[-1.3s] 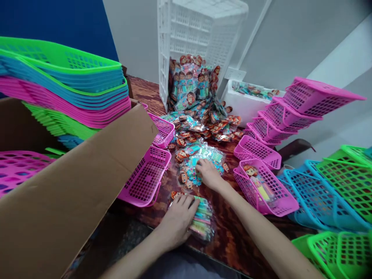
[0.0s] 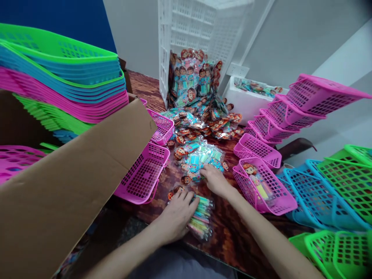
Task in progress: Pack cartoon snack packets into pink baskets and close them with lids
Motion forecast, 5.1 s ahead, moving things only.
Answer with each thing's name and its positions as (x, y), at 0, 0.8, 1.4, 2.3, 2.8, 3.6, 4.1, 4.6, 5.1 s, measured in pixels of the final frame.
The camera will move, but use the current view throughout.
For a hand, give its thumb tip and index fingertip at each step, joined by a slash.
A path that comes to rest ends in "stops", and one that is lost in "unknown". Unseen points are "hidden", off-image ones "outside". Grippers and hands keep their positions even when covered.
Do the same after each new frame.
pink plastic basket: (264, 188) (264, 188) (264, 188) (264, 188) (264, 188) (264, 201) (272, 209) (285, 220) (285, 220)
stack of multicolored cartoon snack packets: (195, 213) (194, 214) (194, 212) (196, 215) (209, 224) (208, 203) (263, 212) (267, 207) (263, 208)
teal cartoon snack packet: hidden hidden (189, 173) (197, 181) (210, 205) hidden hidden hidden hidden
left hand: (187, 225)/(201, 200) (190, 227)/(199, 199) (191, 227)/(198, 200) (187, 225)/(203, 203) (204, 231)/(214, 213) (217, 207)/(211, 191) unknown
right hand: (206, 177)/(201, 178) (189, 164)/(191, 166) (192, 163)/(190, 165) (207, 191)/(201, 185) (213, 208)/(210, 202) (243, 214)/(237, 204) (294, 212)/(274, 191) (299, 211)/(282, 192) (284, 209)/(275, 192)

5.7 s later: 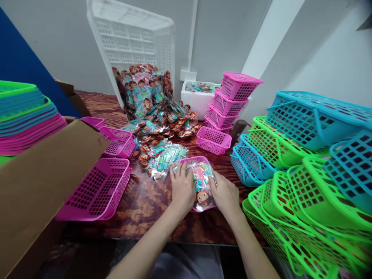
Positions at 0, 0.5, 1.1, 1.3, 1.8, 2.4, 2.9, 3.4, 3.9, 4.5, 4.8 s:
pink plastic basket: (196, 183) (196, 182) (197, 183) (197, 183) (210, 183) (213, 181) (213, 181) (221, 174) (227, 175) stops
stack of multicolored cartoon snack packets: (199, 184) (198, 182) (197, 180) (197, 180) (213, 180) (215, 179) (214, 179) (222, 171) (227, 172) stops
loose bunch of cartoon snack packets: (166, 160) (166, 160) (166, 160) (166, 160) (166, 160) (166, 160) (166, 160) (166, 160) (168, 157) (169, 174) (172, 184)
left hand: (191, 179)/(194, 170) (194, 191)/(197, 175) (206, 191)/(209, 176) (206, 190)/(208, 176) (217, 186)/(216, 170) (207, 185)/(207, 175) (208, 189)/(206, 186) (178, 180)/(179, 173) (166, 167)/(160, 159) (169, 183)/(171, 177) (170, 193)/(169, 187)
right hand: (211, 177)/(210, 174) (210, 175)/(206, 167) (213, 189)/(211, 187) (213, 190)/(211, 189) (216, 185)/(215, 171) (216, 186)/(216, 176) (212, 190)/(214, 192) (221, 177)/(222, 172) (175, 155)/(179, 149) (176, 175)/(179, 177) (184, 186)/(189, 180)

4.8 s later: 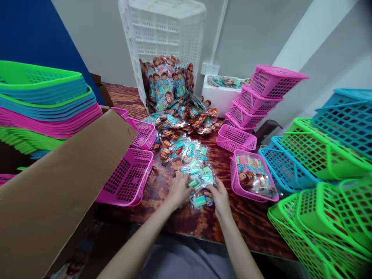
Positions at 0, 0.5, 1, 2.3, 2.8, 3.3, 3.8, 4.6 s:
stack of green cartoon snack packets: hidden (187, 197) (178, 197) (174, 206) (174, 208) (175, 208) (176, 210) (172, 210)
loose bunch of cartoon snack packets: (199, 181) (194, 175) (184, 177) (184, 177) (184, 177) hidden hidden hidden
green cartoon boy snack packet: hidden hidden hidden (181, 177) (181, 177) (181, 177) (177, 193) hidden
left hand: (191, 188)/(191, 183) (183, 199)/(188, 198) (174, 196)/(175, 199) (171, 205)/(172, 206) (170, 208)/(172, 206) (168, 206)/(174, 204) (171, 208)/(175, 205) (168, 213)/(167, 213)
right hand: (208, 184)/(210, 179) (205, 174)/(199, 169) (198, 183)/(195, 183) (192, 171)/(188, 168) (191, 174)/(188, 172) (191, 173)/(190, 171) (187, 198)/(181, 187) (197, 178)/(201, 175)

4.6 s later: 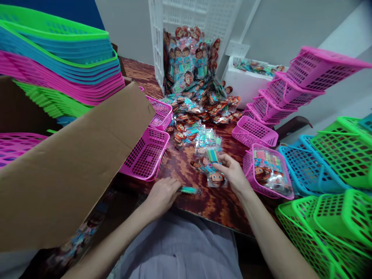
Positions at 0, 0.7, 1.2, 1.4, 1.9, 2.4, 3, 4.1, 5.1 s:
stack of green cartoon snack packets: (184, 189) (184, 195) (188, 195) (191, 196) (190, 190) (191, 189) (190, 189) (187, 190) (187, 185)
green cartoon boy snack packet: (209, 160) (195, 178) (191, 179) hidden hidden hidden hidden hidden hidden
green cartoon boy snack packet: hidden hidden hidden hidden (184, 135) (184, 135) (182, 140) (185, 183) hidden
left hand: (180, 191)/(179, 191) (179, 197)/(178, 197) (184, 193)/(185, 194) (185, 191)/(194, 179) (183, 193)/(187, 190) (184, 194)/(187, 189) (184, 191)/(187, 190) (183, 188)/(184, 186) (181, 188)/(185, 182)
right hand: (214, 164)/(218, 162) (208, 181)/(212, 175) (197, 190)/(197, 183) (194, 191)/(187, 184) (198, 134)/(193, 133) (190, 133)/(186, 126) (187, 144)/(187, 138) (189, 181)/(188, 182) (195, 125)/(194, 126)

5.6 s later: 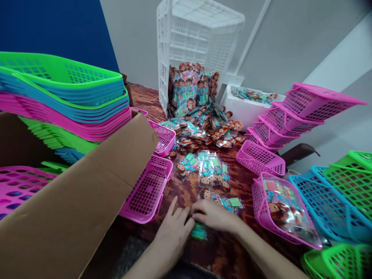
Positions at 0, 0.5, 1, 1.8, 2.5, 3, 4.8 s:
pink plastic basket: (285, 209) (285, 209) (285, 209) (285, 209) (285, 209) (285, 209) (297, 246)
stack of green cartoon snack packets: (196, 229) (195, 226) (194, 227) (194, 226) (195, 227) (195, 236) (255, 236)
green cartoon boy snack packet: (187, 165) (187, 165) (189, 176) (189, 180) (186, 181) (185, 205) hidden
left hand: (190, 228)/(191, 224) (185, 230)/(193, 218) (186, 230)/(193, 220) (186, 230)/(193, 220) (187, 229)/(193, 220) (189, 240)/(194, 230) (279, 248)/(260, 228)
right hand: (194, 217)/(193, 219) (189, 161)/(182, 159) (191, 179)/(186, 173) (195, 171)/(199, 173) (190, 190)/(190, 183) (200, 212)/(190, 209) (298, 274)/(281, 257)

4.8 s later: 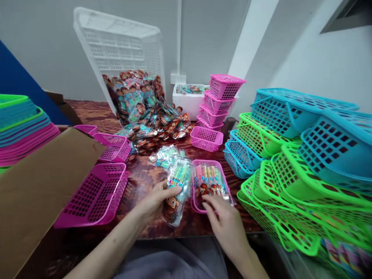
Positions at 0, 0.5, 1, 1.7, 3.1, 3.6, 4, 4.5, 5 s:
stack of green cartoon snack packets: (176, 190) (215, 194) (215, 180) (210, 181) (203, 180) (204, 177) (206, 180) (206, 183) (206, 188)
left hand: (185, 189)/(185, 185) (203, 193)/(213, 181) (211, 177)/(209, 165) (209, 180)/(210, 166) (193, 182)/(194, 168) (173, 166)/(173, 159) (207, 182)/(211, 168) (200, 186)/(207, 173) (205, 191)/(206, 176)
right hand: (209, 202)/(202, 197) (209, 195)/(211, 172) (216, 179)/(221, 171) (222, 179)/(223, 173) (207, 189)/(212, 171) (201, 188)/(206, 171) (206, 181)/(209, 169) (220, 188)/(214, 175) (220, 193)/(215, 182)

